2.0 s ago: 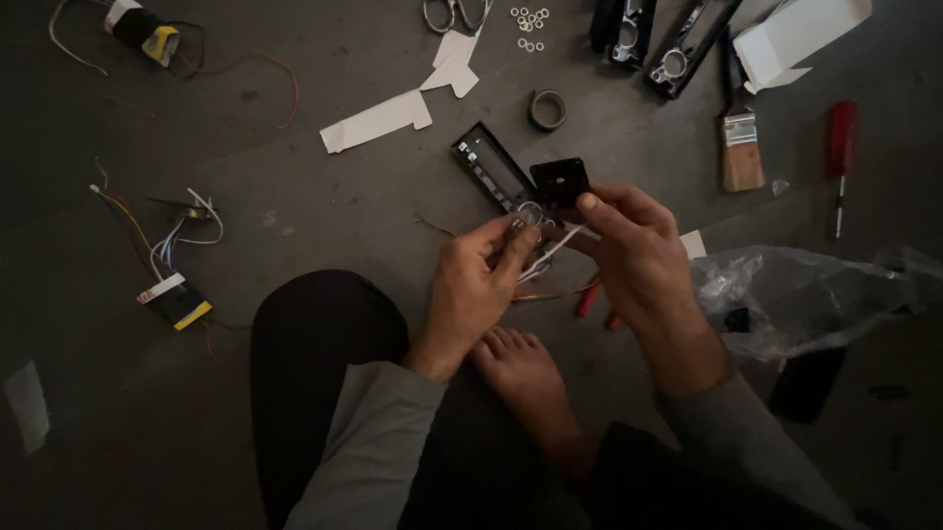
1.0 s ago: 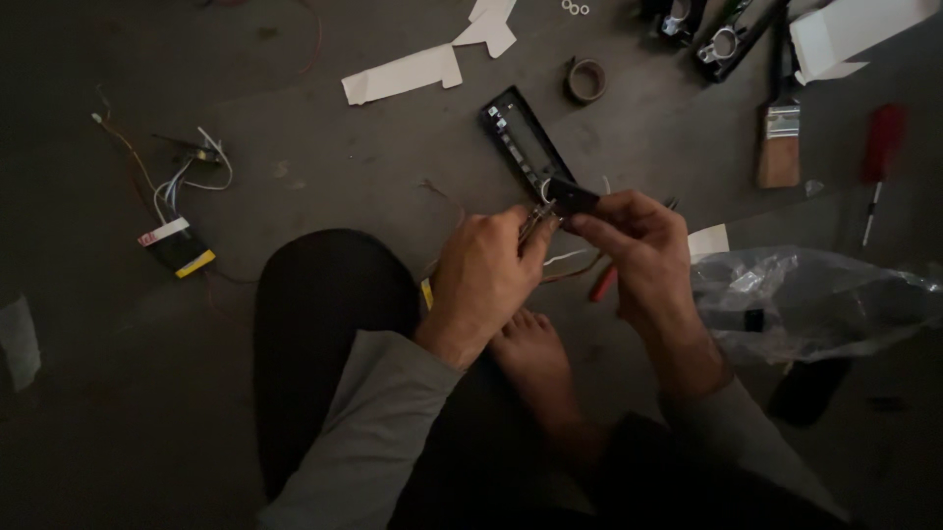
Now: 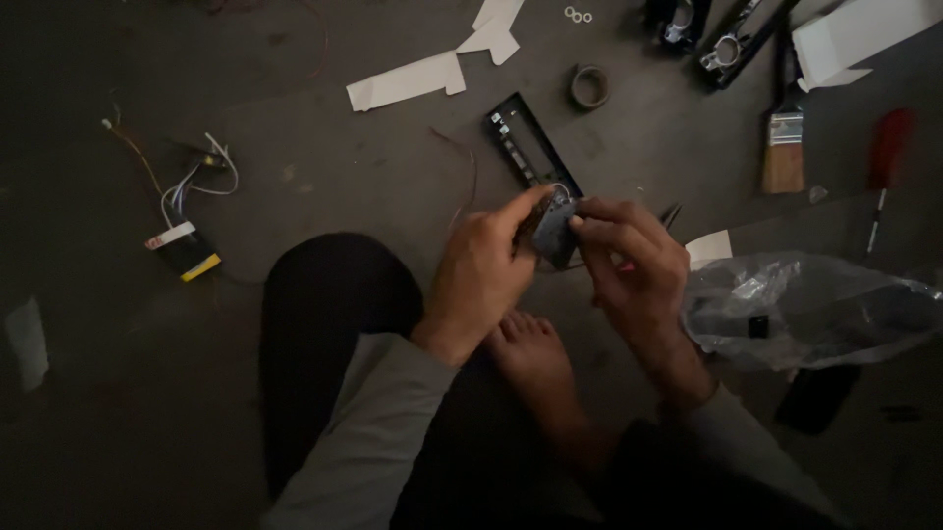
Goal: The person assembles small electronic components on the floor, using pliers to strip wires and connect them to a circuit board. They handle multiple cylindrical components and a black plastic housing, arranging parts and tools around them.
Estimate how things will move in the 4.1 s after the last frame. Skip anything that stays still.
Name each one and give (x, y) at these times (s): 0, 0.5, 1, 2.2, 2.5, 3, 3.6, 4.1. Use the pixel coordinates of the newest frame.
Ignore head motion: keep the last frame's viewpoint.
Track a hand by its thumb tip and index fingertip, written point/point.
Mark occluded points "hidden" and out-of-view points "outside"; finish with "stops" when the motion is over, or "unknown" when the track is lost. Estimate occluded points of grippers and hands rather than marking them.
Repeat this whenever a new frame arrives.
small black mounting plate: (556, 234) (563, 243) (569, 248) (588, 254) (577, 256) (582, 261) (573, 280) (577, 263)
taped black-and-yellow module with wires and potentiometers: (530, 236) (530, 235) (543, 221) (586, 212) (585, 221) (587, 224) (581, 243) (564, 220)
left hand: (536, 230)/(552, 185) (551, 232)/(582, 185) (550, 230)/(579, 190) (569, 236)/(591, 190) (563, 241)/(588, 195) (562, 248)/(580, 215) (561, 263)/(571, 236) (570, 296)/(587, 231)
right hand: (579, 231)/(577, 221) (592, 229)/(593, 226) (598, 238)/(600, 227) (612, 246)/(618, 218) (602, 248)/(625, 224) (619, 245)/(636, 207) (602, 261)/(615, 263) (628, 246)/(636, 234)

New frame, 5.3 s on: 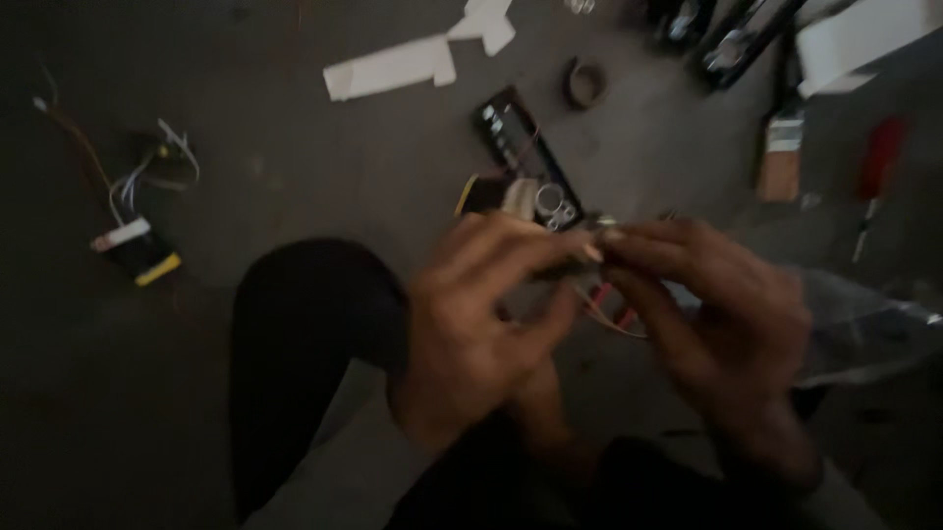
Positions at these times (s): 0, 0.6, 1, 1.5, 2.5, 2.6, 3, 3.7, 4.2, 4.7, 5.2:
small black mounting plate: (567, 268) outside outside outside outside outside outside outside outside outside outside
taped black-and-yellow module with wires and potentiometers: (495, 199) outside outside outside outside outside outside outside outside outside outside
left hand: (573, 284)/(577, 241) outside outside outside outside outside outside outside outside outside outside
right hand: (618, 266)/(624, 231) outside outside outside outside outside outside outside outside outside outside

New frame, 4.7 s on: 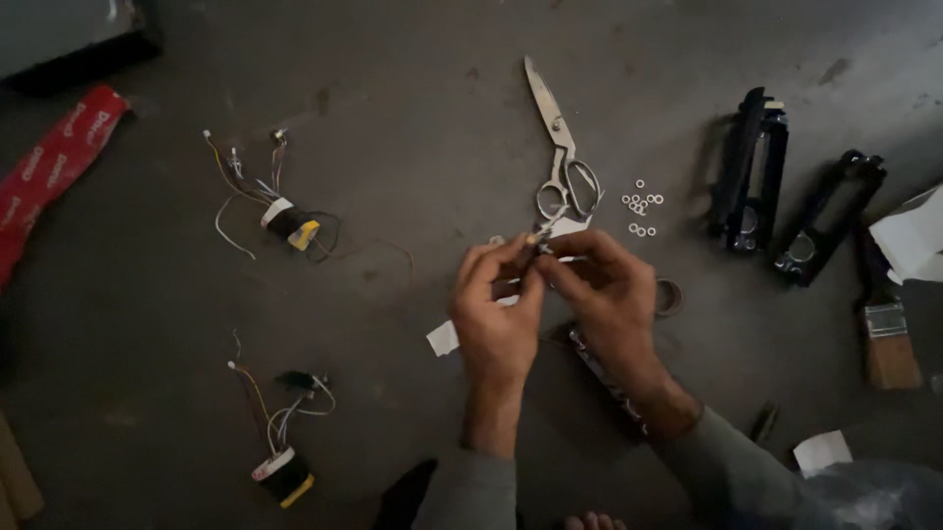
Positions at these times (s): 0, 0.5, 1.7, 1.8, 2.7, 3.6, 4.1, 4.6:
small black mounting plate: (533, 252) (531, 230) stops
taped black-and-yellow module with wires and potentiometers: (522, 259) (517, 241) (518, 246) (518, 247) (520, 252) stops
small metal nut: (544, 247) (541, 224) (542, 221) stops
left hand: (538, 266)/(527, 236) (536, 239)/(526, 207) (536, 239)/(527, 212) stops
right hand: (547, 264)/(550, 245) (542, 234)/(549, 217) (543, 229)/(548, 213) (543, 230)/(548, 214) (561, 215)/(564, 217) (556, 232)/(563, 218) (561, 226)/(565, 223) (542, 228)/(551, 234)

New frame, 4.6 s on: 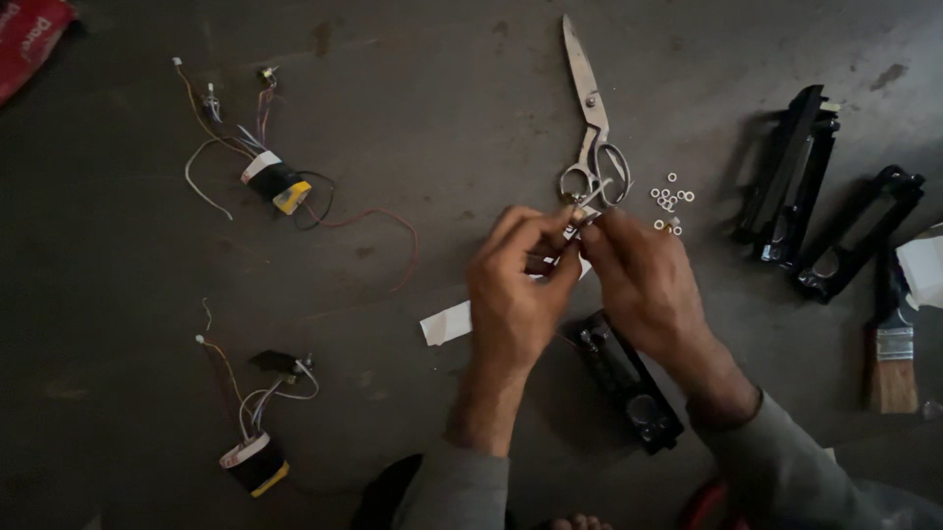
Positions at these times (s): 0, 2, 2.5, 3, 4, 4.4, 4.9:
small black mounting plate: (575, 233) outside (719, 379) (706, 370) (698, 366) (689, 367) (708, 377)
taped black-and-yellow module with wires and potentiometers: (548, 259) outside (721, 407) (667, 381) stops
left hand: (575, 247)/(570, 213) outside (706, 395)/(683, 362) (704, 380)/(680, 341) (694, 377)/(669, 335) (692, 372)/(670, 336) (710, 382)/(692, 343)

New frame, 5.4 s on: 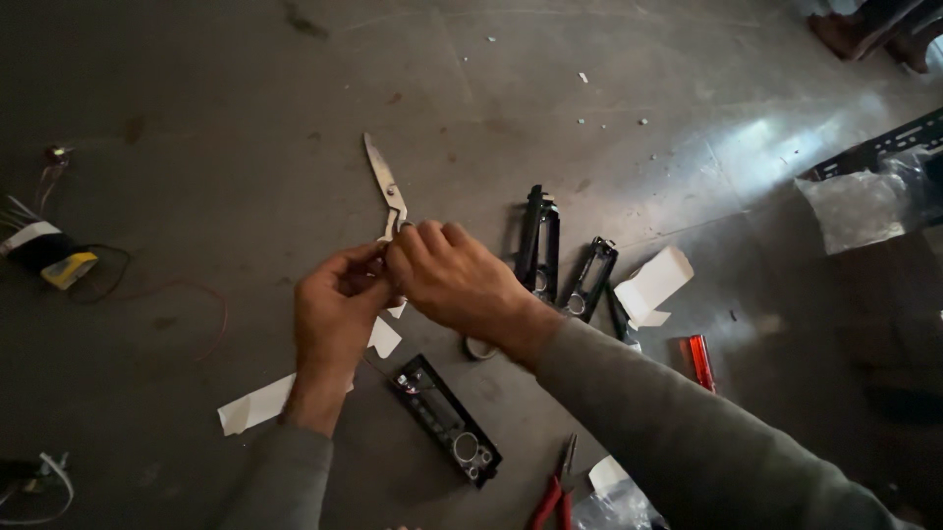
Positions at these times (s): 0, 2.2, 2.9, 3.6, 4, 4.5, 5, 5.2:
small black mounting plate: (386, 269) (337, 251) (335, 259) (374, 261) (383, 260) stops
taped black-and-yellow module with wires and potentiometers: (367, 275) (355, 248) (355, 267) (311, 285) stops
red-handled needle-nose pliers: (557, 492) (557, 492) (556, 492) (494, 341) (450, 318) (442, 317) stops
small metal nut: hidden (325, 237) (333, 242) (372, 245) (395, 247) stops
left hand: (394, 274)/(386, 248) (327, 250)/(316, 230) (339, 252)/(323, 232) (382, 267)/(374, 243) (392, 268)/(382, 242) stops
right hand: (409, 265)/(412, 251) (567, 397)/(583, 412) outside/(553, 510) (543, 391)/(519, 355) (513, 361)/(488, 310) stops

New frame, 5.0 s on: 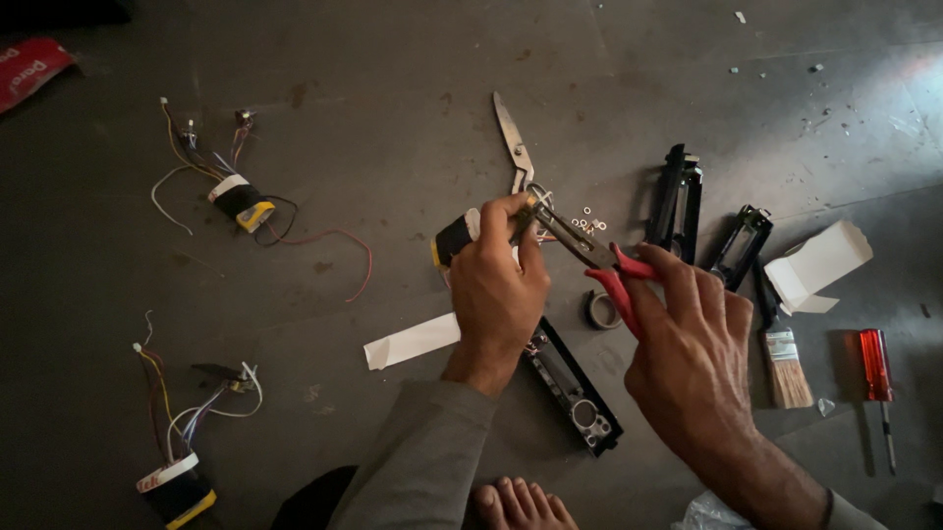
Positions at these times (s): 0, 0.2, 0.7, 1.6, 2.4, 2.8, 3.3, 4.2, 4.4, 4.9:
red-handled needle-nose pliers: (610, 268) (609, 268) (608, 269) (617, 283) (616, 279) (614, 278) (613, 278) (621, 289) (621, 287) (617, 282)
right hand: (651, 326)/(628, 275) (649, 328)/(627, 276) (648, 326)/(628, 278) (680, 355)/(607, 325) (658, 330)/(635, 284) (653, 333)/(635, 283) (657, 335)/(639, 290) (685, 376)/(618, 318) (682, 361)/(635, 292) (665, 346)/(632, 295)

